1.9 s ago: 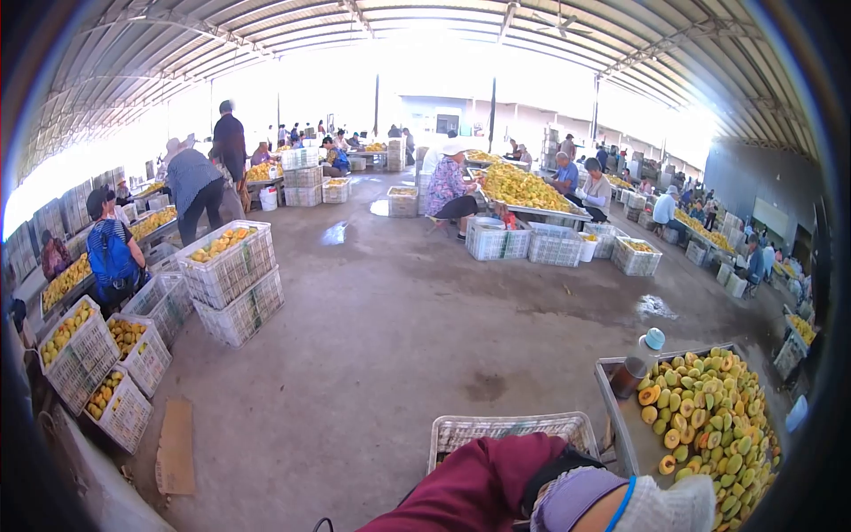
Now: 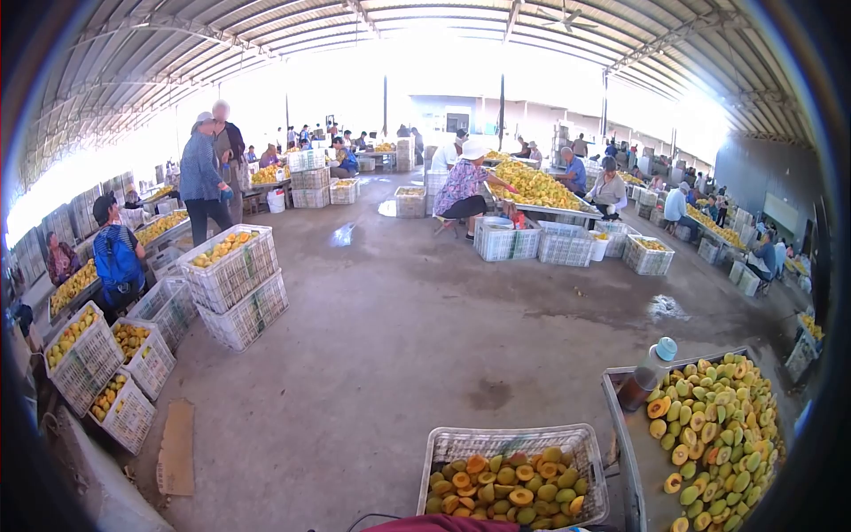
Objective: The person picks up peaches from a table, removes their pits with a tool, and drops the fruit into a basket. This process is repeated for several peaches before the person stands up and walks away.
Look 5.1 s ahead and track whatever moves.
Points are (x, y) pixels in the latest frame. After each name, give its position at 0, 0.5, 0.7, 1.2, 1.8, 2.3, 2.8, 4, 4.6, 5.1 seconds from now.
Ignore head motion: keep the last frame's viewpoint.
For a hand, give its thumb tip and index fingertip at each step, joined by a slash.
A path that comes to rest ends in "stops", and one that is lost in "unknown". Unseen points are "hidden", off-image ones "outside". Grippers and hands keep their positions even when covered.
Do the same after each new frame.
yellow peach half: (679, 524) (679, 524) (679, 524) (679, 524) (683, 525) outside outside outside outside hidden

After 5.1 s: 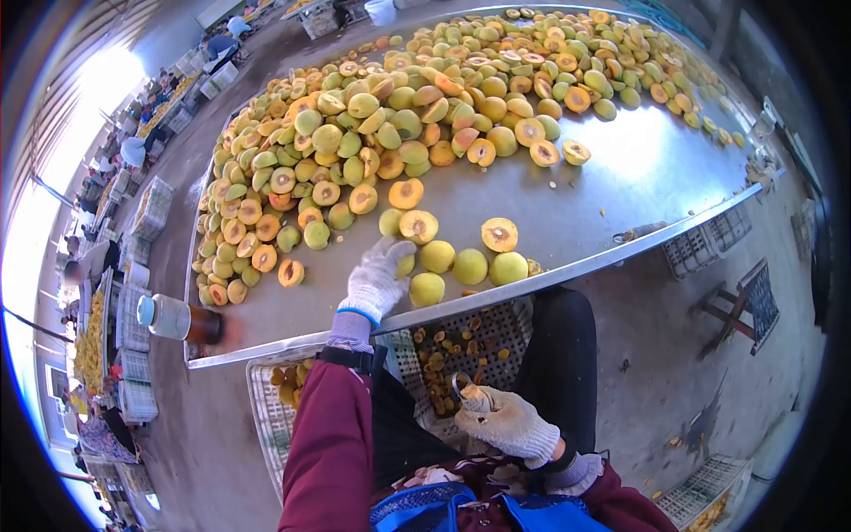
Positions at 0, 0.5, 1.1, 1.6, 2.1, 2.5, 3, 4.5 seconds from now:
metal pitting tool: (469, 392) (459, 393) (470, 409) (470, 403) (471, 411) (483, 426) (481, 429) (472, 423)
yellow-green peach half: (403, 263) (427, 362) (462, 385) (453, 393) (466, 401) (475, 392) (477, 411) (472, 404)
left hand: (400, 279)/(404, 251) (394, 331)/(432, 326) (449, 373)/(460, 351) (433, 371)/(462, 358) (452, 388)/(474, 365) (482, 388)/(483, 371) (457, 395)/(486, 386) (461, 387)/(485, 373)
right hand: (458, 419)/(460, 409) (446, 411)/(457, 398) (447, 443)/(451, 435) (455, 428)/(467, 415) (455, 441)/(464, 421) (457, 447)/(458, 444) (484, 474)/(472, 476) (491, 457)/(475, 471)

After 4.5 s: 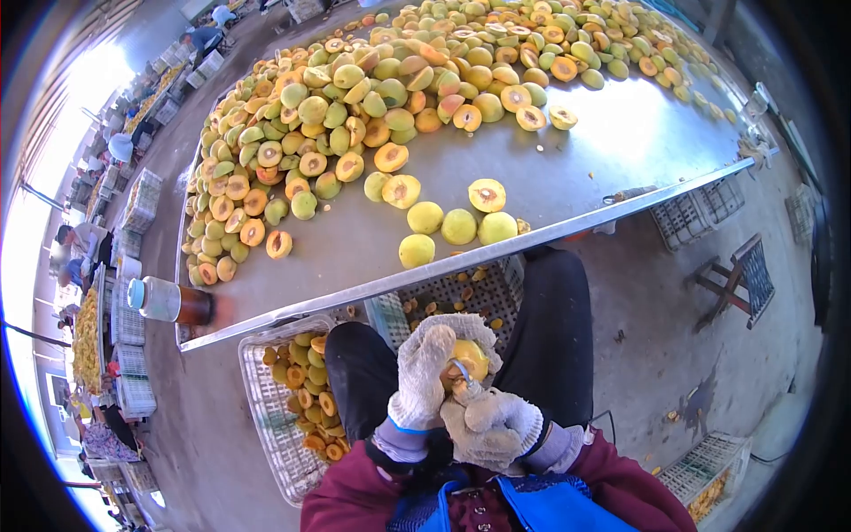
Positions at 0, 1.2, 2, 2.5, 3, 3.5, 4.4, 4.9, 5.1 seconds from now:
metal pitting tool: (464, 382) (463, 351) (476, 369) (497, 385) (476, 387) (466, 355) (471, 365) (479, 373) (492, 385)
yellow-green peach half: (416, 250) (418, 272) (479, 341) (467, 370) (458, 349) hidden hidden hidden hidden
yellow-green peach half: (424, 217) (424, 217) (424, 217) (424, 217) (424, 217) (431, 218) (451, 351) (474, 348) (475, 351)
left hand: (450, 340)/(476, 327) (402, 253)/(423, 243) (465, 336)/(472, 310) (511, 359)/(507, 336) (416, 308)/(454, 312) (430, 233)/(430, 204) (435, 318)/(464, 306) (478, 311)/(488, 316) (507, 344)/(506, 325)
right hand: (486, 418)/(469, 435) (450, 377)/(457, 356) (453, 395)/(456, 388) (483, 416)/(477, 422) (485, 434)/(477, 436) (458, 387)/(464, 392) (455, 386)/(467, 372) (462, 398)/(463, 399) (478, 421)/(477, 430)

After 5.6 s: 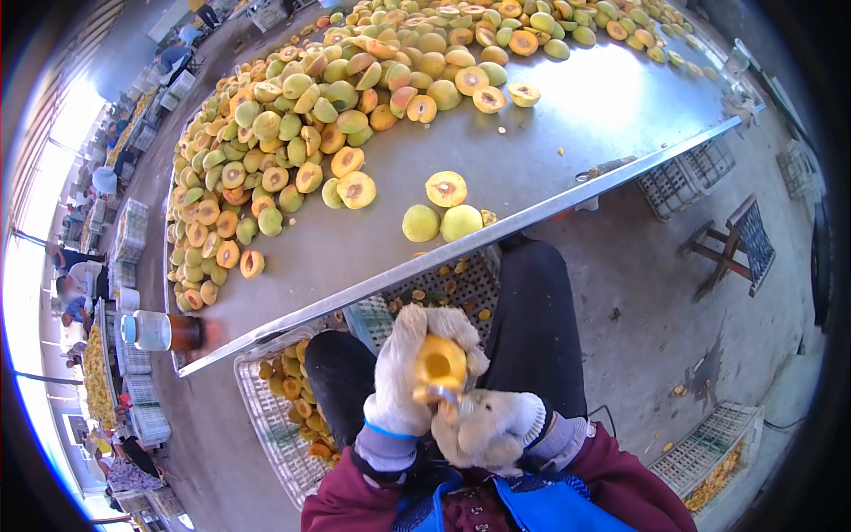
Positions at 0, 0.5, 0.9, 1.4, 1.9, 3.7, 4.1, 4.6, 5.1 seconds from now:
metal pitting tool: (447, 402) (446, 351) (469, 340) (438, 368) (428, 379) (431, 366) (444, 361) (439, 359) (449, 370)
yellow peach half: (445, 189) (445, 189) (436, 193) (407, 322) (406, 359) hidden hidden hidden hidden
yellow-green peach half: (420, 223) (420, 223) (420, 223) (420, 223) (420, 223) (420, 223) (365, 243) (389, 314) (415, 354)
left hand: (417, 324)/(461, 334) (345, 295)/(331, 270) (443, 204)/(418, 179) (400, 318)/(385, 292) (362, 340)/(403, 320) (287, 342)/(286, 339) (383, 241)/(373, 227) (360, 292)/(402, 282) (412, 355)/(429, 319)
right hand: (464, 444)/(455, 451) (441, 390)/(441, 398) (455, 371)/(459, 382) (427, 392)/(435, 387) (413, 404)/(424, 389) (431, 412)/(438, 417) (433, 394)/(437, 398) (424, 386)/(433, 378) (426, 400)/(436, 392)

